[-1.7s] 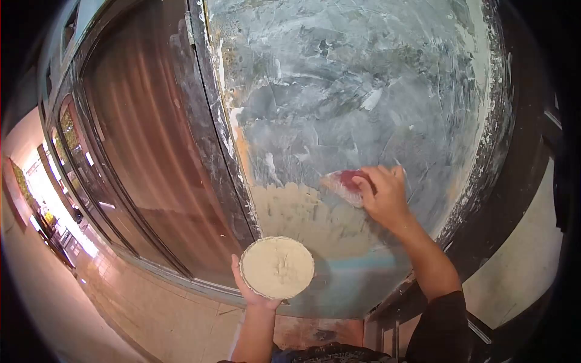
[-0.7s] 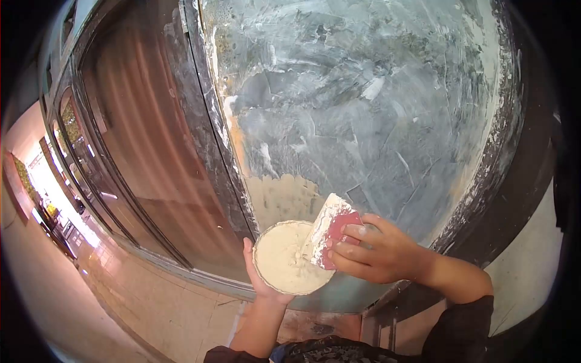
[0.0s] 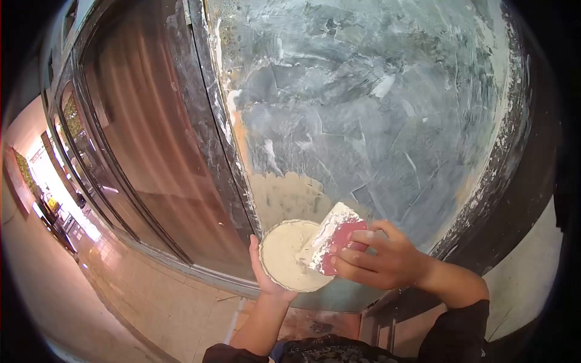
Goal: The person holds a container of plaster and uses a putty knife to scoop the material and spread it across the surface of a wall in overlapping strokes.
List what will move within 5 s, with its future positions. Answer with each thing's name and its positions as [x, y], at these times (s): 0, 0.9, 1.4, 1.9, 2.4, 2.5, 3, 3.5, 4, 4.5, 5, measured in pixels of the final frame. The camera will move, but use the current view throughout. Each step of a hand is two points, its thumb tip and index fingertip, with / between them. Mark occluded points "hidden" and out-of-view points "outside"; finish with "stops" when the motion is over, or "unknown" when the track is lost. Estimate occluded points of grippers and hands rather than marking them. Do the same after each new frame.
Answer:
round plaster container: [299, 256] [283, 250] [277, 252] [275, 257] [272, 259] [274, 260] [273, 264] [275, 268] [279, 271] stops
red putty knife: [335, 239] [346, 197] [346, 191] [350, 189] [342, 199] [344, 193] [350, 181] [349, 195] [343, 206] [349, 192] [357, 185]
left hand: [250, 237]/[294, 223] [240, 234]/[279, 222] [232, 237]/[270, 223] [231, 242]/[271, 228] [229, 246]/[267, 232] [227, 247]/[265, 231] [228, 251]/[265, 235] [230, 255]/[268, 240] [233, 258]/[273, 242] [232, 262]/[272, 245] [234, 262]/[276, 246]
right hand: [349, 264]/[340, 261] [358, 198]/[358, 190] [356, 190]/[358, 180] [360, 186]/[361, 177] [352, 196]/[354, 187] [354, 192]/[355, 183] [360, 179]/[362, 171] [358, 191]/[359, 182] [353, 201]/[354, 193] [355, 191]/[356, 182] [364, 179]/[365, 172]

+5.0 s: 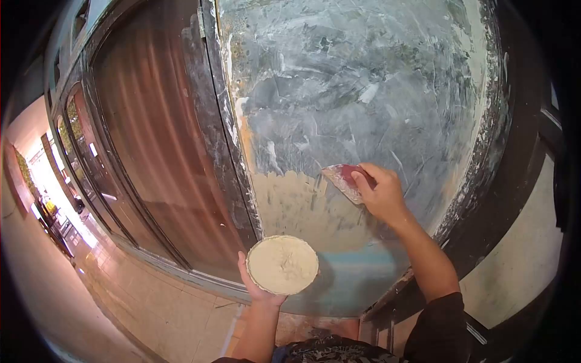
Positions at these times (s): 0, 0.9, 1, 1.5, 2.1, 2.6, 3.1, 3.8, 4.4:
round plaster container: [282, 265] [282, 267] [282, 266] [284, 266] [283, 267] [285, 269] [293, 273] [288, 269] [274, 269]
red putty knife: [349, 180] [351, 196] [338, 212] [335, 218] [346, 199] [347, 195] [342, 249] [331, 240] [309, 250]
right hand: [355, 174]/[356, 168] [355, 193]/[357, 186] [344, 209]/[346, 203] [339, 216]/[339, 211] [351, 198]/[352, 194] [353, 192]/[355, 186] [338, 226]/[334, 228] [348, 258]/[333, 252] [323, 277]/[307, 266]

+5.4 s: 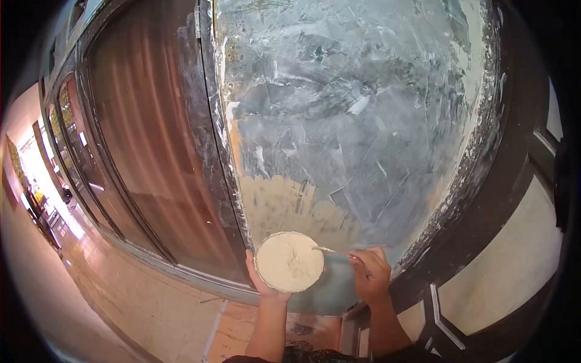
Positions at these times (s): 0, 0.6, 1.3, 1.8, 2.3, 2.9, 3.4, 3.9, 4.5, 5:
round plaster container: [289, 262] [270, 267] [261, 260] [260, 257] [263, 258] [261, 259] [261, 258] [264, 258] [273, 262] [279, 261]
red putty knife: [341, 255] [346, 209] [338, 196] [331, 204] [334, 199] [338, 198] [327, 203] [296, 234] [299, 241] [316, 239]
left hand: [247, 252]/[281, 236] [230, 263]/[257, 245] [224, 255]/[250, 238] [224, 252]/[250, 237] [227, 253]/[252, 238] [225, 252]/[253, 236] [225, 252]/[253, 236] [225, 248]/[254, 234] [233, 249]/[265, 236] [240, 248]/[271, 236]
right hand: [353, 260]/[350, 253] [356, 204]/[360, 196] [346, 189]/[350, 184] [341, 198]/[344, 192] [341, 194]/[345, 190] [348, 193]/[352, 188] [340, 203]/[342, 198] [304, 259]/[292, 256] [305, 262]/[295, 256] [317, 261]/[310, 256]

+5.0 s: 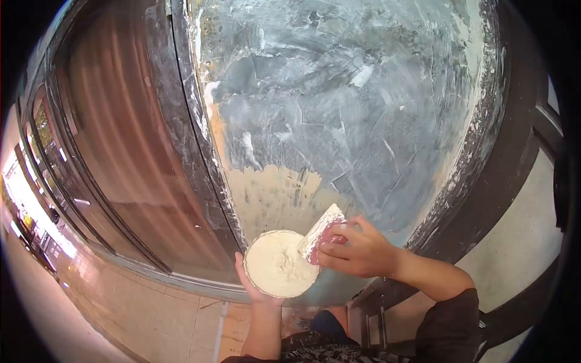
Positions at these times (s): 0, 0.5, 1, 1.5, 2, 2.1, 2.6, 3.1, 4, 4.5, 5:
round plaster container: [282, 264] [285, 262] [282, 259] [280, 258] [282, 260] [280, 263] [276, 262] [273, 262] stops
red putty knife: [325, 235] [323, 232] [317, 233] [329, 215] [347, 181] [350, 181] [344, 184] [349, 171] [336, 189] [329, 191] [331, 182]
left hand: [235, 255]/[270, 236] [240, 253]/[274, 235] [237, 251]/[271, 233] [236, 251]/[268, 231] [235, 253]/[267, 234] [233, 256]/[263, 236] [233, 255]/[265, 236] [230, 255]/[262, 236] [224, 258]/[255, 238] stops
right hand: [329, 260]/[320, 255] [328, 260]/[320, 255] [324, 257]/[314, 254] [347, 213]/[343, 210] [359, 175]/[360, 168] [362, 173]/[363, 166] [358, 175]/[359, 168] [360, 165]/[364, 157] [348, 180]/[352, 174] [341, 186]/[342, 181] [340, 177]/[342, 171]

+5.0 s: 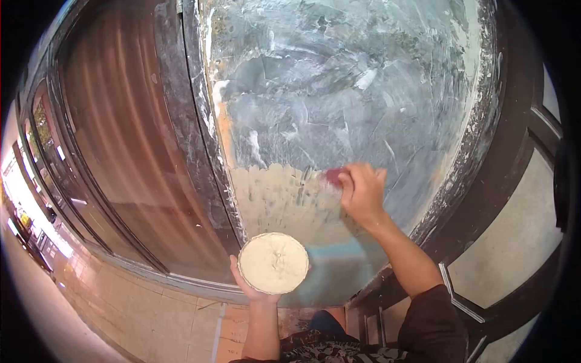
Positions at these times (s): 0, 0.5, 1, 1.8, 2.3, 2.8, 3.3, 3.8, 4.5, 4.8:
round plaster container: [273, 263] [273, 263] [275, 265] [279, 263] [277, 248] [278, 240] [287, 235] [295, 234] [280, 241] [274, 243]
red putty knife: [333, 180] [347, 179] [364, 174] [364, 170] [340, 226] [353, 181] [343, 191] [342, 197] [364, 171] [365, 179]
left hand: [229, 259]/[261, 239] [229, 259]/[259, 239] [231, 259]/[262, 239] [234, 257]/[267, 237] [228, 239]/[267, 217] [221, 229]/[267, 205] [226, 217]/[277, 195] [231, 215]/[286, 194] [219, 224]/[268, 203] [213, 228]/[260, 205]
right hand: [342, 175]/[345, 170] [352, 178]/[356, 172] [376, 169]/[380, 164] [377, 164]/[381, 160] [340, 199]/[334, 199] [370, 192]/[362, 178] [365, 226]/[350, 213] [358, 234]/[348, 219] [387, 175]/[382, 164] [375, 171]/[376, 166]

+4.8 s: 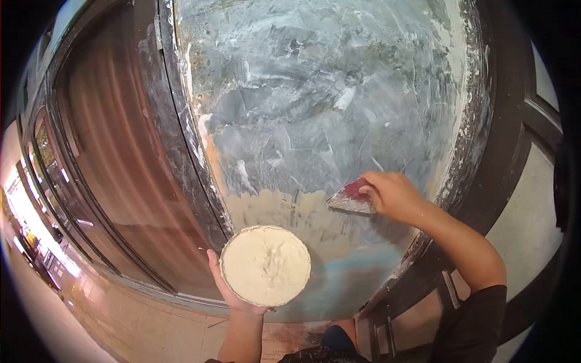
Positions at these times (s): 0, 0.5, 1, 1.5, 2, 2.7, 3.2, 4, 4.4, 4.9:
round plaster container: [265, 266] [256, 269] [254, 269] [253, 272] [254, 271] [262, 266] [272, 266] [270, 263] [269, 261] [264, 258]
red putty knife: [353, 198] [349, 196] [347, 205] [345, 201] [350, 191] [330, 227] [323, 236] [316, 240] [354, 195] [356, 205]
left hand: [208, 254]/[250, 231] [200, 257]/[244, 235] [199, 257]/[242, 234] [197, 259]/[238, 237] [199, 258]/[242, 237] [205, 253]/[247, 232] [216, 249]/[261, 230] unknown
right hand: [362, 189]/[364, 184] [358, 188]/[359, 183] [357, 196]/[359, 191] [355, 194]/[357, 190] [360, 185]/[362, 181] [355, 226]/[350, 218] [338, 266]/[328, 256] [335, 265]/[322, 255] [373, 197]/[371, 187] [367, 200]/[369, 195]

